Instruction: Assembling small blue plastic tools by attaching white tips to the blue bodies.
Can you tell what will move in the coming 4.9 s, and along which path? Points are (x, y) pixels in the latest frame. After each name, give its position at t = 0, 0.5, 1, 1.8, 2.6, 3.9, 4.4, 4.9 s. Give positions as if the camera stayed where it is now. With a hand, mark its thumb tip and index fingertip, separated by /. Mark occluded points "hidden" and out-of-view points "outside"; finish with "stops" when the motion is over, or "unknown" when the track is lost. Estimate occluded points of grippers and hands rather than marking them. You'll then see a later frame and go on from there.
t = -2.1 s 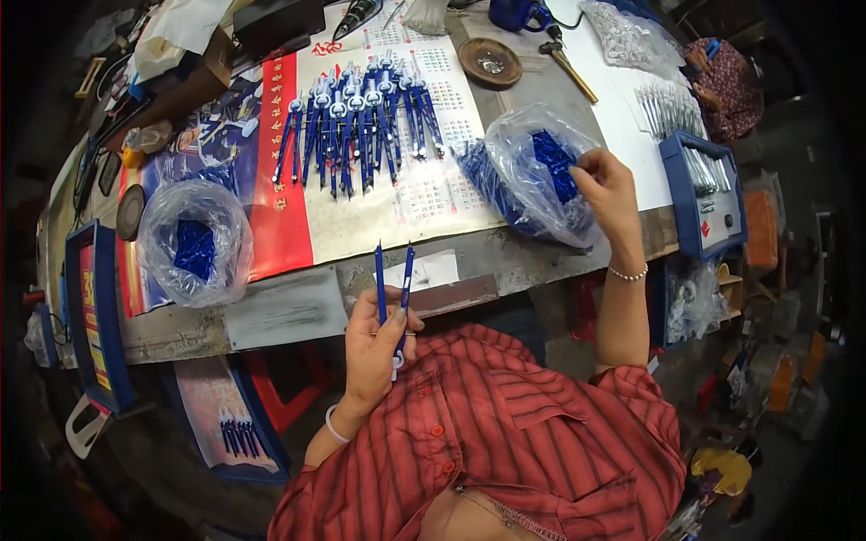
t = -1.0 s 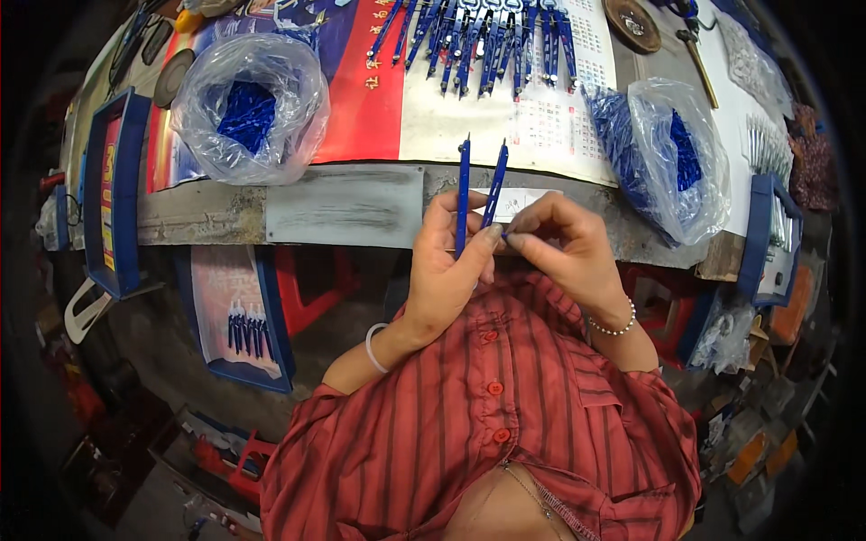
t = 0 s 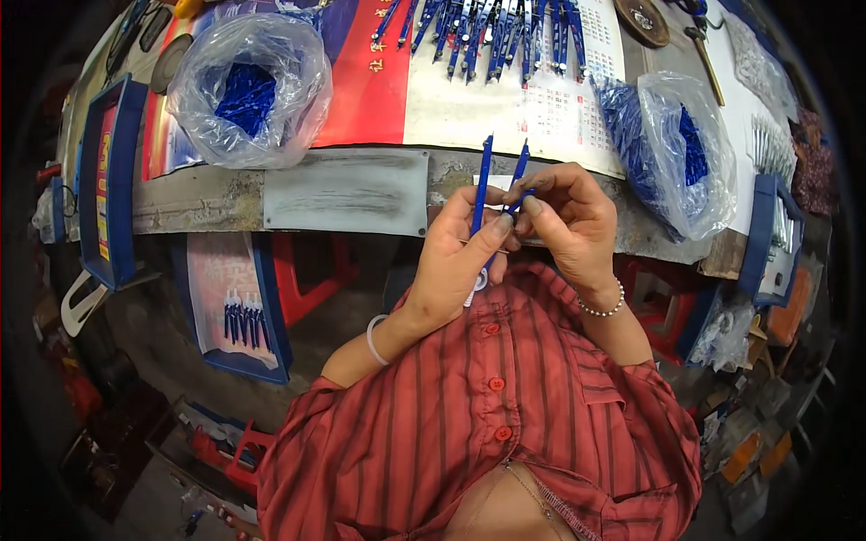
blue drawing compass with white head: (492, 214) (491, 207) (491, 209) (494, 210) (494, 213) (381, 247) (406, 240) (447, 207)
small blue plastic strip: hidden hidden hidden hidden hidden hidden (269, 78) (483, 137)
left hand: (503, 217)/(503, 197) (511, 240)/(499, 196) (513, 244)/(502, 199) (512, 242)/(502, 201) (508, 236)/(502, 209) (367, 239)/(385, 242) (395, 237)/(410, 226) (434, 218)/(443, 204)
right hand: (530, 203)/(533, 187) (521, 201)/(526, 186) (512, 196)/(519, 187) (535, 188)/(534, 184) (515, 197)/(528, 182) (265, 104)/(260, 90) (273, 88)/(277, 78) (481, 125)/(468, 125)

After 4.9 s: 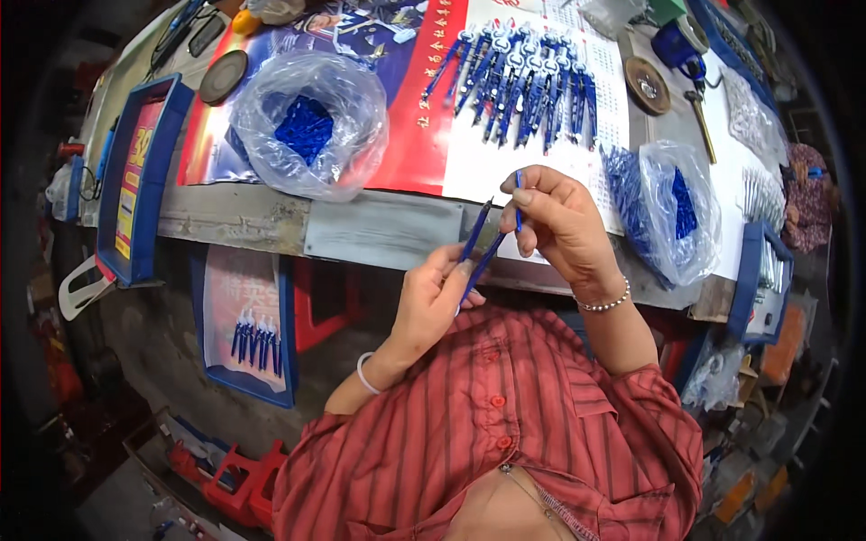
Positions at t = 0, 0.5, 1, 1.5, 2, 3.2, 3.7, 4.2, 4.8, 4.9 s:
blue drawing compass with white head: (476, 257) (500, 258) (512, 267) (515, 265) (535, 271) (526, 265) (514, 266) (520, 276) (493, 262) (483, 257)
small blue plastic strip: (518, 202) (537, 218) (513, 275) (509, 274) hidden hidden hidden hidden hidden hidden
left hand: (465, 266)/(472, 254) (489, 273)/(494, 258) (501, 285)/(509, 266) (503, 286)/(510, 269) (511, 285)/(520, 272) (500, 278)/(511, 285) (497, 279)/(504, 292) (501, 286)/(506, 299) (478, 265)/(483, 285) (468, 260)/(475, 278)
right hand: (518, 192)/(507, 190) (540, 213)/(534, 201) (533, 280)/(529, 273) (529, 283)/(523, 267) (521, 267)/(520, 256) (512, 259)/(512, 266) (506, 259)/(506, 267) (523, 247)/(528, 262) (701, 139)/(709, 138) (698, 137)/(704, 139)

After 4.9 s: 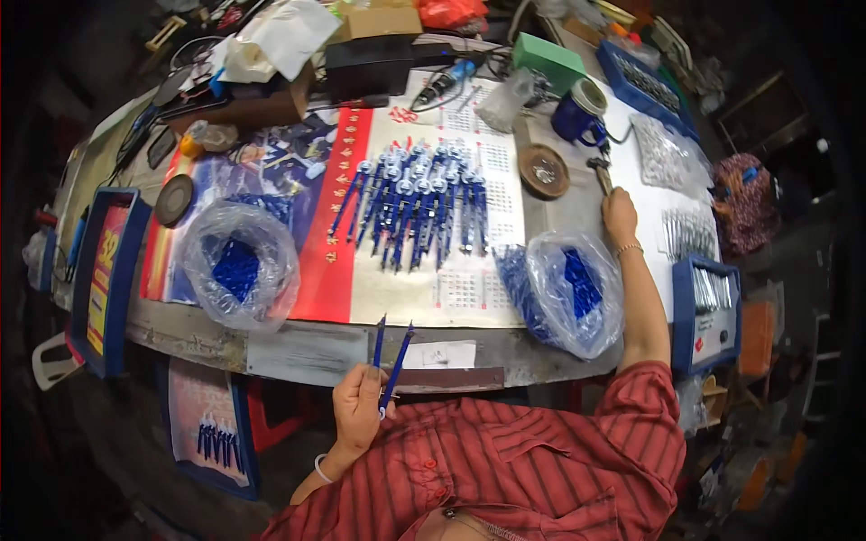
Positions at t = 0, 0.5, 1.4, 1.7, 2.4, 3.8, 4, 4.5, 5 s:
blue drawing compass with white head: (387, 367) (396, 362) (323, 362) (385, 354) (416, 367) (413, 368) (418, 363) (420, 393) (442, 312)
small hammer with wooden handle: (605, 181) (467, 143) (295, 144) (295, 144) (295, 144) (295, 144) (295, 144) (295, 144) hidden
left hand: (373, 371)/(385, 385) (381, 368)/(394, 378) (316, 373)/(330, 370) (367, 371)/(381, 371) (400, 378)/(412, 389) (415, 382)/(410, 343) (412, 383)/(412, 344) (420, 400)/(421, 387) (432, 359)/(437, 345)
right hand: (610, 198)/(617, 197) (500, 163)/(505, 148) (364, 165)/(362, 163) (372, 359)/(369, 352) (417, 387)/(411, 377) (428, 347)/(435, 356) (417, 357)/(425, 357) (437, 393)/(435, 378) (457, 353)/(456, 349)

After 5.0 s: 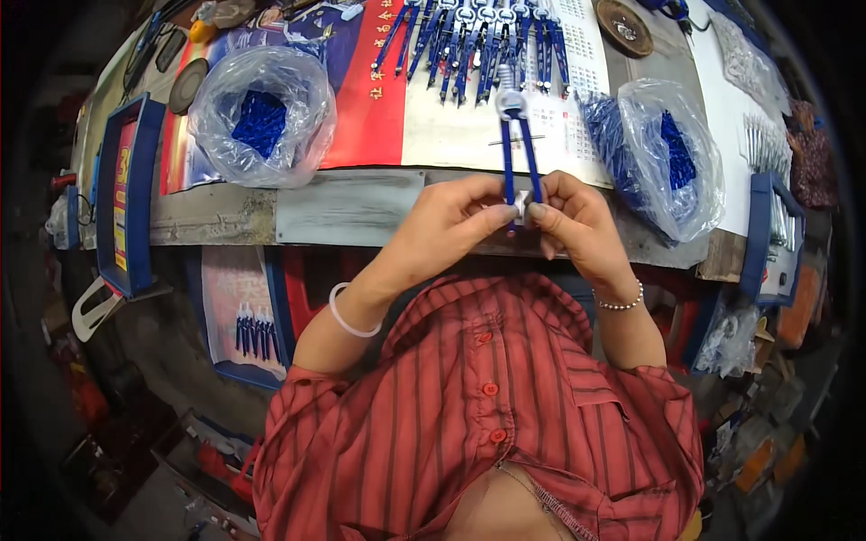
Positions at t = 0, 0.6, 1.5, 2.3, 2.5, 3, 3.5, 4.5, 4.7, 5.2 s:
left hand: (504, 208)/(509, 193) (502, 198)/(500, 194) (500, 197)/(491, 195) stops
right hand: (535, 205)/(532, 201) (511, 142)/(512, 136) (509, 129)/(513, 145) (513, 136)/(515, 144) (510, 131)/(511, 146) (510, 131)/(508, 137) (505, 142)/(504, 134) (507, 135)/(505, 135) stops

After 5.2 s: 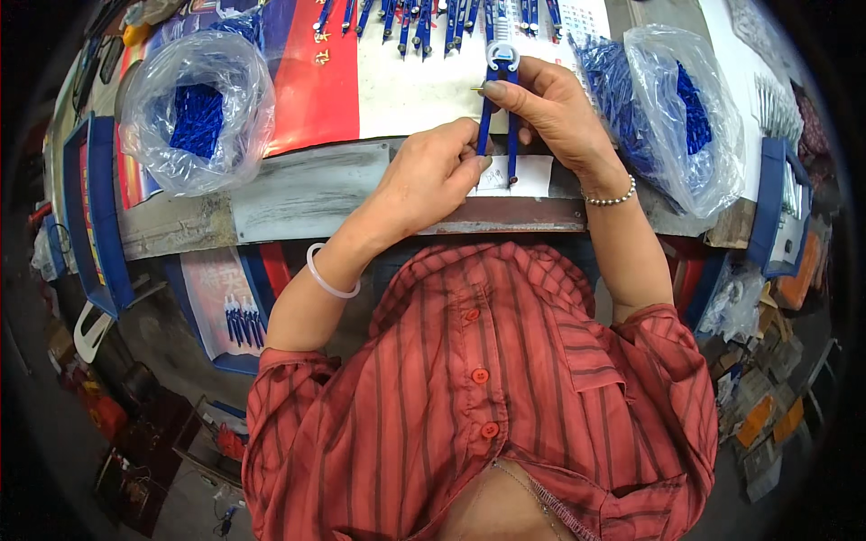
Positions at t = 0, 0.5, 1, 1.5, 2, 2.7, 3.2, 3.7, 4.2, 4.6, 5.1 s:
blue drawing compass with white head: (499, 105) (492, 119) (507, 201) (417, 257) (221, 335) (248, 333) stops
blue drawing compass with white head: (337, 12) (337, 12) (337, 12) (337, 12) (337, 12) (337, 12) (337, 12) (337, 12) outside outside (308, 108)
left hand: (480, 162)/(473, 155) (482, 210)/(481, 198) (469, 254)/(458, 264) (423, 272)/(410, 259) (241, 334)/(241, 334) (276, 339)/(268, 333) (268, 331)/(266, 325) (267, 343)/(264, 342) (329, 313)/(322, 302) (358, 291)/(354, 280) (377, 277)/(312, 243)
right hand: (487, 90)/(483, 88) (510, 174)/(502, 153) (500, 253)/(493, 235) (449, 267)/(443, 245) (363, 306)/(352, 283) (384, 313)/(373, 293) (391, 306)/(378, 285) (366, 183)/(349, 157) (339, 6)/(318, 1) outside (379, 75)/(372, 42)

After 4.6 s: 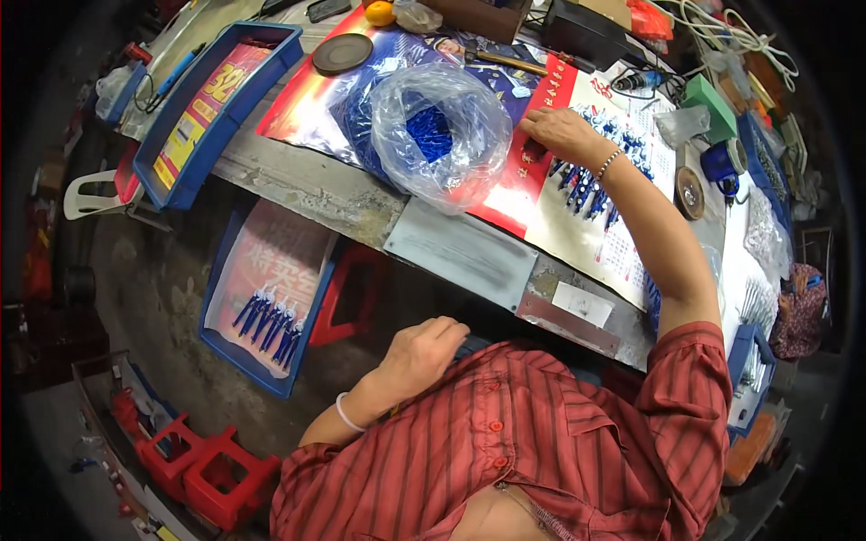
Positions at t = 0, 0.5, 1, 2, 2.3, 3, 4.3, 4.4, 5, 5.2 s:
blue drawing compass with white head: (544, 138) (585, 216) (554, 324) (563, 325) (567, 316) (559, 310) stops
small blue plastic strip: hidden hidden hidden (723, 289) (656, 319) (582, 312) (581, 316) (580, 315) (577, 300) (578, 297)
left hand: (457, 341)/(461, 331) (521, 326)/(514, 280) (562, 343)/(572, 324) (570, 347)/(577, 324) (573, 344)/(579, 320) (571, 335)/(571, 307) (558, 341)/(562, 308) (559, 341)/(563, 308) (558, 328)/(558, 320) (558, 326)/(560, 317)
right hand: (538, 134)/(532, 128) (598, 219)/(605, 203) (686, 291)/(687, 280) (732, 295)/(729, 293) (679, 309)/(676, 313) (580, 312)/(584, 305) (587, 312)/(589, 309) (583, 313)/(585, 310) (568, 311)/(588, 285) (573, 303)/(579, 285)

